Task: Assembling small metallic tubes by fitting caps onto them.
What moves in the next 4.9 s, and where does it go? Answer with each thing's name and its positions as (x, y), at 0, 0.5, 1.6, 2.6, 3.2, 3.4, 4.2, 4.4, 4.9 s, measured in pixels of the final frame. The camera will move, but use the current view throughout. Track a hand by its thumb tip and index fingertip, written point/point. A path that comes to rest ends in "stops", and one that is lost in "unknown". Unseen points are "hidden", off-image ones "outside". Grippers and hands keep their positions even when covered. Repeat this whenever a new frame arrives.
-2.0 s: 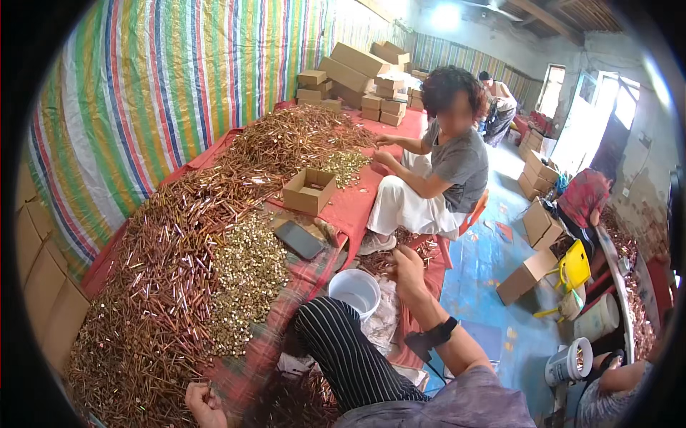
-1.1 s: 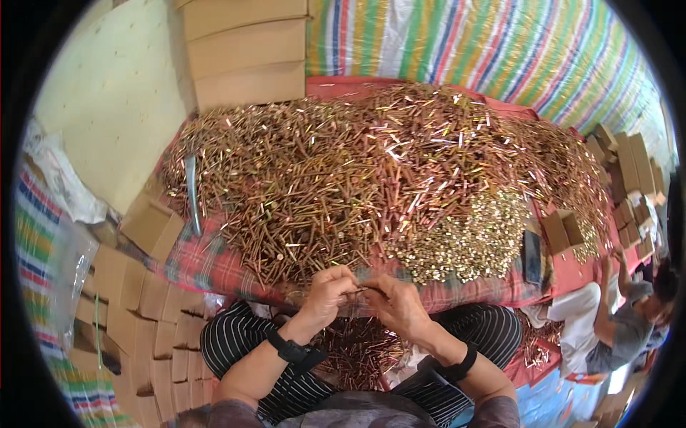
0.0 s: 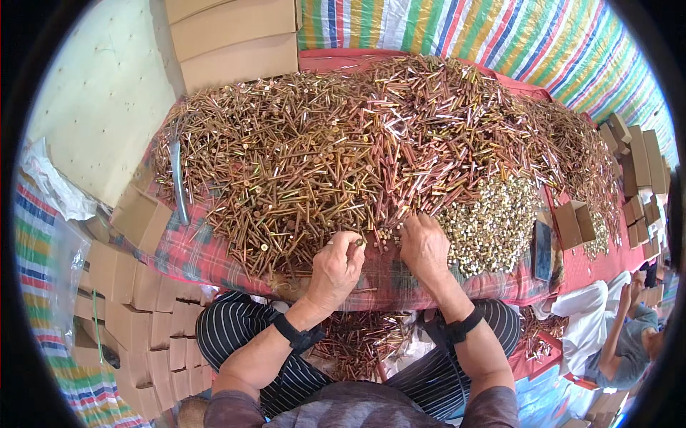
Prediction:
long brass screw: (358, 243) (358, 248) (368, 245) hidden (362, 259) (364, 260) (373, 257) stops
copper sleeve tube: hidden (406, 213) (378, 245) hidden (367, 257) (368, 259) (377, 257) stops
left hand: (361, 250)/(357, 239) (350, 252)/(355, 240) (363, 248)/(368, 246) (380, 269)/(381, 270) (357, 261)/(362, 257) (358, 260)/(362, 258) (367, 259)/(370, 258) stops
right hand: (407, 231)/(411, 230) (408, 229)/(411, 208) (393, 247)/(387, 238) (386, 245)/(372, 236) (405, 250)/(401, 244) (404, 247)/(403, 240) (386, 256)/(383, 253) (384, 258)/(380, 252) (385, 261)/(381, 248)

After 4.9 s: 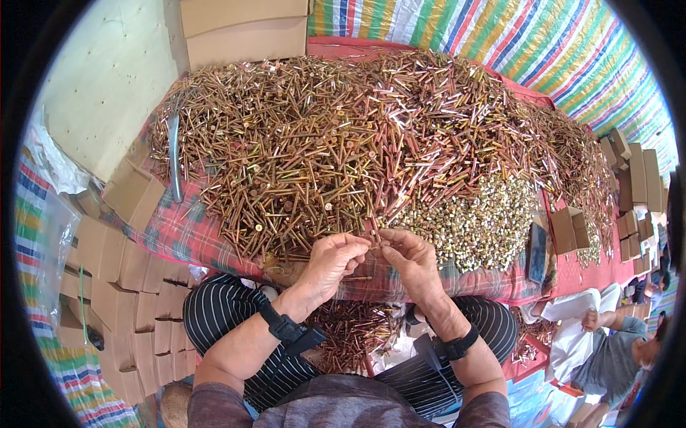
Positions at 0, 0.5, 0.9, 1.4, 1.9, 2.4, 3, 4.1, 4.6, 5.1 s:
long brass screw: (371, 246) (371, 251) (371, 252) (368, 261) (369, 260) (371, 259) (374, 255) (373, 259) hidden hidden
left hand: (366, 247)/(367, 246) (366, 249)/(367, 249) (368, 252)/(370, 251) (364, 257)/(363, 259) (364, 257)/(363, 257) (365, 256)/(363, 257) (369, 253)/(370, 255) (371, 258)/(372, 259) (353, 249)/(351, 244) (343, 243)/(340, 240)
right hand: (382, 249)/(379, 236) (380, 258)/(376, 243) (381, 258)/(378, 244) (382, 264)/(379, 248) (381, 265)/(380, 249) (382, 261)/(381, 254) (382, 260)/(382, 254) (381, 254)/(385, 263) (378, 240)/(387, 237) (396, 250)/(394, 243)

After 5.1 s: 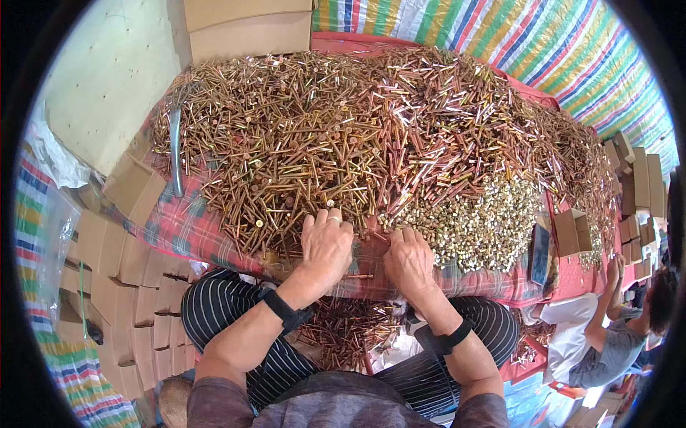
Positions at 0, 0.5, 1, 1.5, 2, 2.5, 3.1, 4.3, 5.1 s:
long brass screw: hidden (362, 227) (364, 240) (365, 237) (359, 237) (371, 243) (372, 252) (369, 258) hidden
copper sleeve tube: (381, 238) (389, 235) (384, 240) (372, 236) (368, 237) (377, 244) (375, 253) hidden hidden
left hand: (345, 240)/(342, 237) (356, 235)/(357, 230) (358, 241)/(366, 235) (361, 244)/(366, 239) (351, 240)/(356, 239) (368, 246)/(368, 245) (368, 254)/(369, 253) (366, 262)/(368, 258) (347, 227)/(344, 227)
right hand: (398, 249)/(396, 241) (408, 249)/(404, 234) (408, 251)/(401, 236) (384, 246)/(379, 232) (380, 233)/(379, 230) (382, 247)/(382, 240) (380, 253)/(381, 249) (376, 255)/(378, 264) (379, 233)/(386, 227)

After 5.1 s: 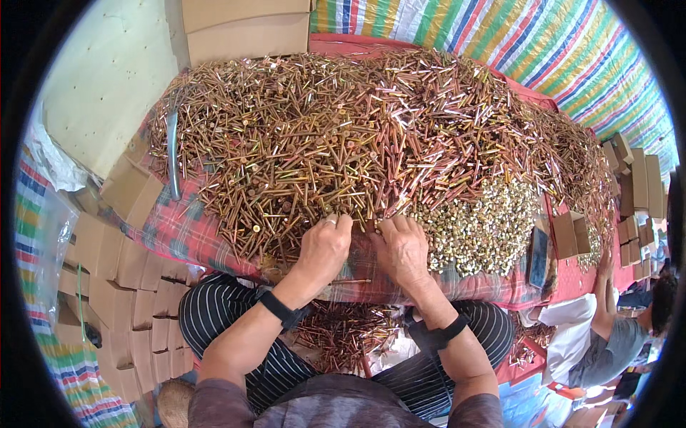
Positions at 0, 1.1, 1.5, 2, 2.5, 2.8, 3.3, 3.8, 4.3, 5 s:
long brass screw: hidden (358, 233) (368, 239) (375, 240) (367, 234) (366, 235) (368, 243) (375, 253) (376, 253) hidden
copper sleeve tube: hidden hidden (415, 212) (393, 230) (372, 232) (370, 233) (372, 248) (379, 253) hidden hidden
left hand: (345, 231)/(342, 231) (353, 240)/(360, 244) (360, 240)/(366, 243) (366, 244)/(373, 242) (363, 239)/(367, 239) (359, 239)/(361, 240) (362, 245)/(364, 246) (370, 251)/(370, 254) (372, 256)/(373, 258) (374, 260)/(371, 254)
right hand: (377, 237)/(384, 231) (400, 224)/(396, 214) (411, 215)/(418, 201) (406, 225)/(409, 217) (392, 238)/(392, 236) (387, 251)/(384, 242) (387, 249)/(388, 246) (385, 255)/(384, 247) (384, 249)/(382, 258) (409, 228)/(412, 227)

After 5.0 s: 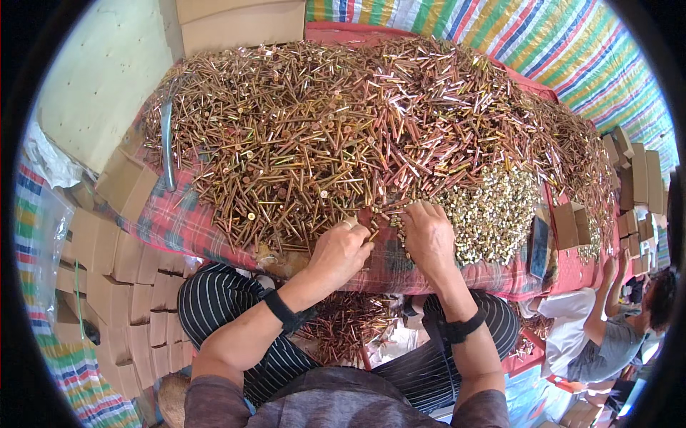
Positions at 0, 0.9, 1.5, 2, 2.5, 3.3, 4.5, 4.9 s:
copper sleeve tube: (397, 212) (400, 223) (398, 224) (389, 230) hidden hidden hidden hidden
left hand: (371, 248)/(368, 242) (359, 290)/(353, 281) (349, 238)/(349, 224) (371, 237)/(374, 231) (345, 226)/(350, 224) (339, 218)/(341, 214) (342, 229)/(345, 229) (346, 254)/(344, 251)
right hand: (407, 215)/(410, 214) (410, 228)/(412, 222) (411, 233)/(412, 227) (411, 246)/(405, 230) (362, 240)/(367, 228) (361, 223)/(366, 215) (356, 228)/(360, 227) (352, 237)/(359, 235)

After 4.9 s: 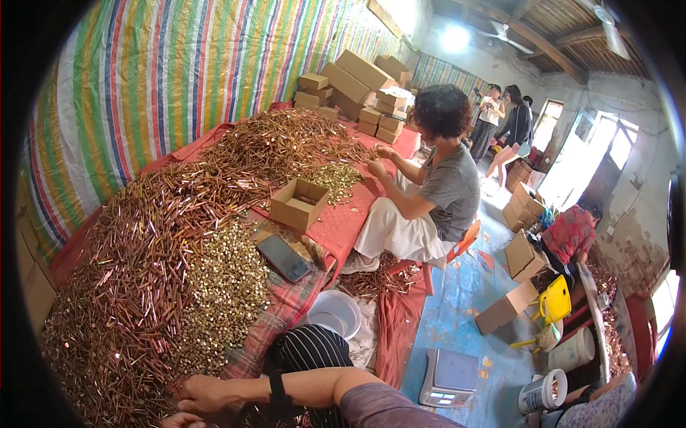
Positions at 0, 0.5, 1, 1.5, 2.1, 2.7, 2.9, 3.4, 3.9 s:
left hand: (192, 418)/(193, 416) (181, 422)/(172, 410) (179, 423)/(175, 411) (165, 396)/(159, 385) (166, 400)/(167, 391) (172, 403)/(176, 392) (171, 404)/(172, 391) (178, 411)/(177, 399) (179, 409)/(178, 399)
right hand: (184, 406)/(188, 398) (181, 401)/(180, 397) (184, 394)/(178, 388) (182, 392)/(175, 382) (191, 404)/(179, 392) (190, 402)/(179, 396) (193, 401)/(183, 397) (196, 393)/(178, 393) (190, 386)/(179, 385)

